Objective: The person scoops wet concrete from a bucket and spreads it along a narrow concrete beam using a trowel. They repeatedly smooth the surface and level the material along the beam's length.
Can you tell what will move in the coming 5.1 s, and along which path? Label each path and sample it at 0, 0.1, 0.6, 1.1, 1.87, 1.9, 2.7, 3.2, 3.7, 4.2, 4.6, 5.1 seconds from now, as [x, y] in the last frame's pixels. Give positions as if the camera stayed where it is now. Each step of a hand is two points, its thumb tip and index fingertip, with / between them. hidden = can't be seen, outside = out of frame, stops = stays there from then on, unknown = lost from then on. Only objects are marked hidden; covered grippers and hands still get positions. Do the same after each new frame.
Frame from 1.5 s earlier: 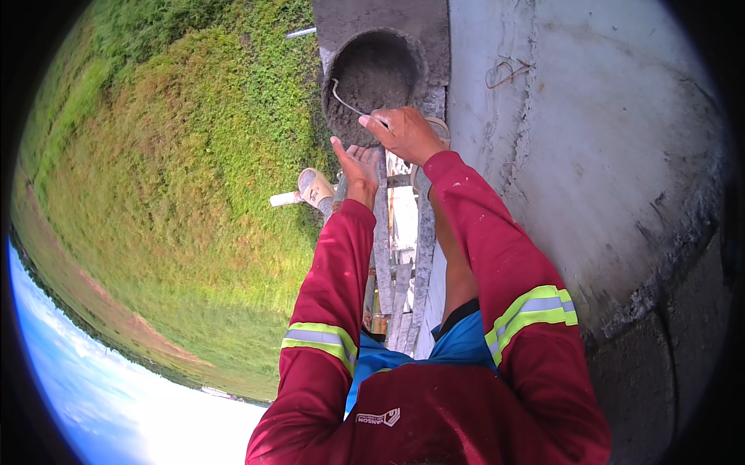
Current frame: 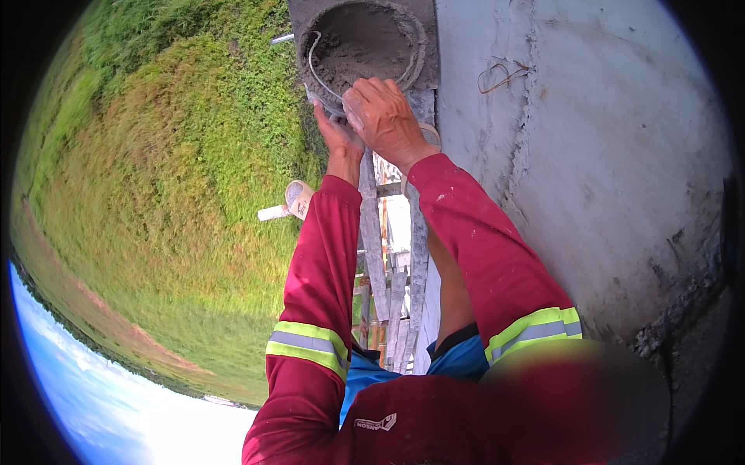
gray concrete bucket with wire handle: [361, 58] [356, 64] [346, 54] [363, 43] [373, 43] [372, 37] [361, 44] [361, 36] [358, 38] [361, 41] [351, 53] [361, 43]
left hand: [314, 102]/[348, 97] [309, 109]/[336, 104] [332, 85]/[332, 79] [304, 47]/[322, 39] [324, 39]/[330, 37] [322, 35]/[328, 34] [298, 40]/[312, 34] [308, 19]/[315, 27] [291, 41]/[301, 38] [307, 39]/[309, 41] [285, 60]/[284, 53] [313, 41]/[314, 42]
right hand: [350, 112]/[353, 104] [349, 99]/[352, 90] outside outside outside outside outside outside outside outside outside outside

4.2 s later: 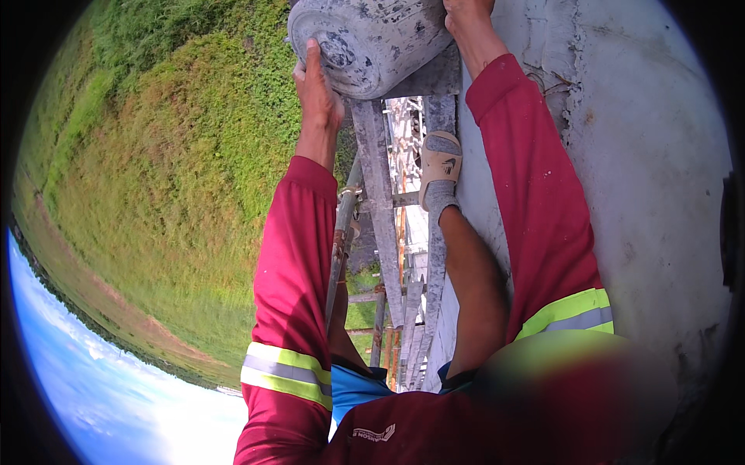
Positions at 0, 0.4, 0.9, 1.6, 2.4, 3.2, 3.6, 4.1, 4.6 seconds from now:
gray concrete bucket with wire handle: [372, 41] [358, 57] [372, 44] [384, 37] [289, 114] [351, 114] [335, 193] outside hidden
left hand: [310, 41]/[315, 42] [279, 71]/[283, 59] [316, 43]/[320, 43] [331, 43]/[327, 49] [285, 127]/[298, 118] [351, 320]/[322, 306] [339, 390]/[301, 365] [302, 414]/[291, 396] [301, 388]/[293, 373]
right hand: outside outside outside outside [240, 255]/[229, 232] [293, 192]/[305, 184] [296, 257]/[314, 236] outside/[245, 451] unknown

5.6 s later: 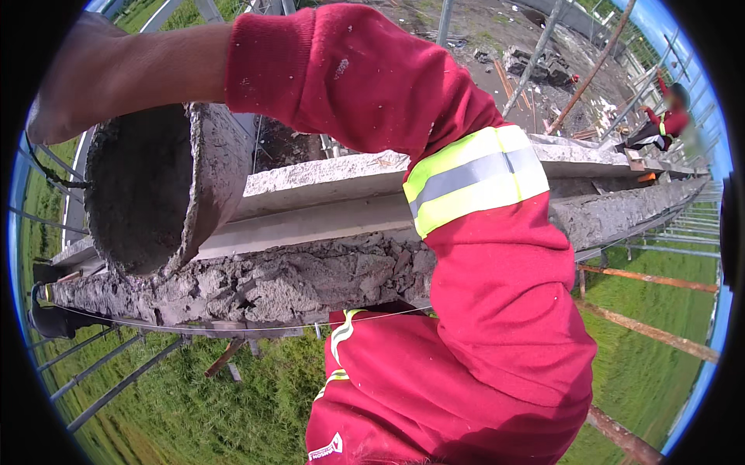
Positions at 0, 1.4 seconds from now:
gray concrete bucket with wire handle: [165, 188] [483, 134]
left hand: [351, 390]/[343, 390] [365, 415]/[361, 421]
right hand: [74, 88]/[93, 71] [514, 96]/[509, 98]

